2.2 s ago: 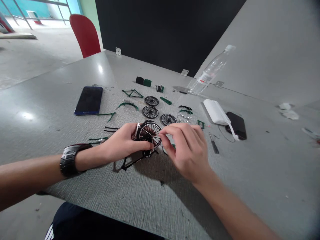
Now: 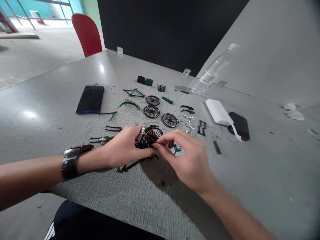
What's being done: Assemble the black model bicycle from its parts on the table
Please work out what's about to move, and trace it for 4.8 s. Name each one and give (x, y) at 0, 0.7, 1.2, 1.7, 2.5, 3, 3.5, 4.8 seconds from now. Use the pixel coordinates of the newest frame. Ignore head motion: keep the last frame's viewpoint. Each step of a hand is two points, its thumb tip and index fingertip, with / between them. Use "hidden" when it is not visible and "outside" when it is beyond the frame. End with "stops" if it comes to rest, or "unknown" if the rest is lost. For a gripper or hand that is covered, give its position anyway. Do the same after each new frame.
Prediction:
black model bicycle frame with rear wheel: (145, 145) (148, 139) (148, 140) (148, 140) (149, 139) (149, 140) stops
left hand: (153, 149)/(153, 145) (151, 146)/(154, 137) (150, 147)/(151, 140) (151, 146)/(154, 136) (147, 145)/(155, 134) (146, 147)/(156, 135) (147, 147)/(156, 135) (147, 149)/(154, 139)
right hand: (158, 143)/(159, 145) (162, 142)/(161, 144) (157, 143)/(162, 146) (162, 141)/(161, 143) (158, 146)/(159, 146) (158, 147)/(159, 149) (159, 148)/(161, 149) (155, 150)/(159, 154)

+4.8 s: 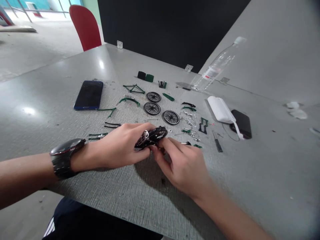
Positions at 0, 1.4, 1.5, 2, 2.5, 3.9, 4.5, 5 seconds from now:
left hand: (147, 146)/(154, 136) (147, 147)/(153, 140) (147, 146)/(153, 139) (147, 145)/(150, 139) (147, 145)/(155, 134) (156, 138)/(159, 127) (154, 117)/(158, 129) (150, 116)/(166, 124)
right hand: (155, 147)/(159, 151) (157, 147)/(163, 152) (158, 147)/(162, 152) (158, 145)/(160, 150) (160, 145)/(160, 146) (168, 136)/(167, 132) (162, 150)/(159, 150) (153, 149)/(154, 148)

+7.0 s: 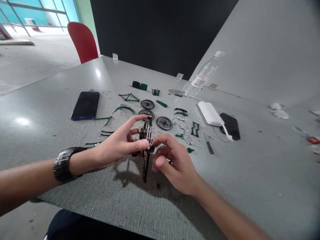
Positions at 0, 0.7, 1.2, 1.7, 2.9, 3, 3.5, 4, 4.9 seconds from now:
black model bicycle frame with rear wheel: (147, 145) (149, 135) (144, 128) (152, 143) (146, 137) (146, 137) (146, 137) (146, 137) (149, 144)
small black bicycle saddle: hidden hidden (181, 149) (181, 149) (181, 149) (181, 149) (181, 149) (176, 145) (164, 137)
left hand: (153, 139)/(149, 121) (151, 142)/(150, 138) (149, 130)/(152, 130) (147, 147)/(160, 123) (151, 138)/(145, 127) (152, 139)/(145, 127) (153, 139)/(144, 128) (153, 140)/(145, 129) (156, 150)/(146, 137)
right hand: (148, 160)/(151, 146) (163, 139)/(158, 130) (183, 128)/(179, 121) (146, 159)/(148, 130) (187, 140)/(193, 144) (181, 143)/(186, 145) (188, 147)/(188, 148) (181, 145)/(181, 150) (166, 138)/(167, 136)

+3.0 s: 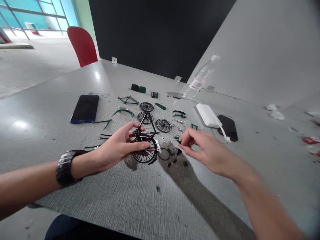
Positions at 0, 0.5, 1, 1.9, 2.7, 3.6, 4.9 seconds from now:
black model bicycle frame with rear wheel: (145, 140) (145, 140) (145, 140) (148, 146) (145, 144) (145, 149) (146, 147)
small black bicycle saddle: (179, 152) (179, 152) (174, 148) (163, 140) (161, 139) (160, 145) (164, 142)
left hand: (151, 142)/(144, 130) (151, 142)/(143, 131) (152, 143)/(143, 132) (154, 153)/(145, 140) (153, 148)/(143, 138) (154, 155)/(151, 147) (153, 153)/(150, 145)
right hand: (179, 145)/(184, 148) (187, 149)/(186, 150) (179, 147)/(180, 152) (164, 141)/(166, 139) (162, 142)/(158, 136) (162, 146)/(156, 140) (162, 141)/(159, 136)

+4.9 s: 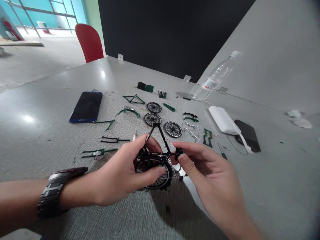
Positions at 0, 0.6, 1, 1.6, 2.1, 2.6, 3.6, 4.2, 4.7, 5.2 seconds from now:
black model bicycle frame with rear wheel: (155, 158) (155, 159) (155, 161) (155, 163) (154, 163) (148, 146) (135, 127) (136, 130) (138, 131) (146, 138)
small black bicycle saddle: (179, 153) (180, 154) (180, 157) (179, 159) (177, 159) (167, 135) (148, 114) (150, 116) (152, 118) (162, 124)
left hand: (165, 167)/(160, 157) (166, 169)/(162, 157) (166, 171)/(161, 159) (166, 173)/(161, 164) (166, 173)/(162, 161) (157, 148)/(150, 140) (145, 124)/(135, 120) (146, 127)/(137, 124) (148, 130)/(139, 125) (151, 131)/(152, 126)
right hand: (176, 152)/(173, 145) (177, 154)/(174, 146) (179, 156)/(174, 150) (177, 160)/(172, 153) (174, 159)/(171, 154) (200, 159)/(202, 162) (183, 145)/(181, 145) (170, 143)/(167, 147) (172, 143)/(165, 142) (162, 158)/(164, 135)

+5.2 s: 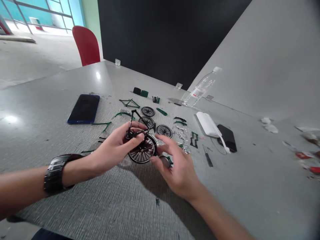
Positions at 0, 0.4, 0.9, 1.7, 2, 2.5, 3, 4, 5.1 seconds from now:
black model bicycle frame with rear wheel: (141, 139) (148, 141) (143, 145) (145, 150) (146, 150) (148, 151) (145, 155) (144, 158) (143, 161)
small black bicycle saddle: (154, 127) (157, 125) (150, 131) (148, 136) (149, 137) (151, 139) (150, 141) stops
left hand: (145, 132)/(145, 128) (150, 145)/(149, 134) (140, 130)/(143, 132) (139, 130)/(131, 156) (140, 133)/(135, 156) (143, 135)/(138, 156) (144, 138)/(136, 158) (145, 140)/(136, 160) (146, 140)/(137, 159)
right hand: (153, 156)/(156, 136) (167, 149)/(163, 134) (163, 151)/(159, 139) (166, 151)/(163, 141) (166, 152)/(162, 143) (166, 152)/(163, 143) (162, 155)/(157, 148) (159, 159)/(153, 150) (157, 159)/(152, 151)

